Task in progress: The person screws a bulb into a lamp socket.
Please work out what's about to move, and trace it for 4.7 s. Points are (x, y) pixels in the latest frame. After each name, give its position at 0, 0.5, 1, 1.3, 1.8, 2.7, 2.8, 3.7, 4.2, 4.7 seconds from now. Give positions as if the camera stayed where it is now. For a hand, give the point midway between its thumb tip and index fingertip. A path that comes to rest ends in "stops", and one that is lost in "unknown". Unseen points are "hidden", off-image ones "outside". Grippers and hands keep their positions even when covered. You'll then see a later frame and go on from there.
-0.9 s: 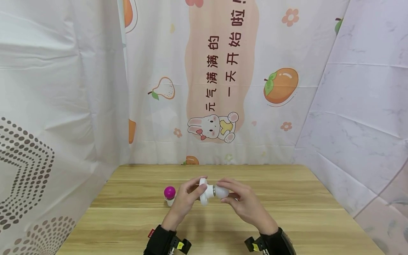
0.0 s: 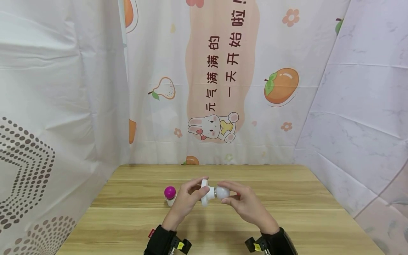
white light bulb: (222, 192) (223, 193) (224, 193) (224, 193) (223, 193) (220, 184) (220, 182) (216, 181) (212, 186) (213, 188)
white lamp socket with round base: (207, 193) (208, 194) (208, 194) (209, 194) (209, 194) (207, 190) (207, 189) (211, 193) (211, 199) (211, 202)
left hand: (211, 184) (212, 185) (213, 186) (214, 186) (213, 185) (209, 182) (209, 182) (213, 194) (215, 200) (216, 205)
right hand: (222, 194) (222, 194) (224, 194) (224, 194) (223, 192) (214, 200) (213, 200) (216, 198) (217, 202) (215, 206)

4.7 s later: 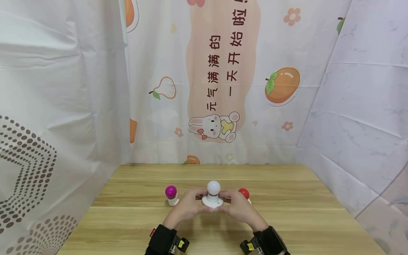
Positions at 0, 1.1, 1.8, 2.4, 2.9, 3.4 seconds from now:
white light bulb: (214, 188) (211, 201) (210, 201) (210, 196) (209, 191) (210, 189)
white lamp socket with round base: (212, 201) (211, 213) (210, 210) (210, 206) (209, 202) (210, 199)
left hand: (217, 204) (213, 221) (212, 218) (212, 212) (212, 207) (212, 204)
right hand: (216, 206) (217, 222) (216, 219) (216, 213) (217, 209) (217, 206)

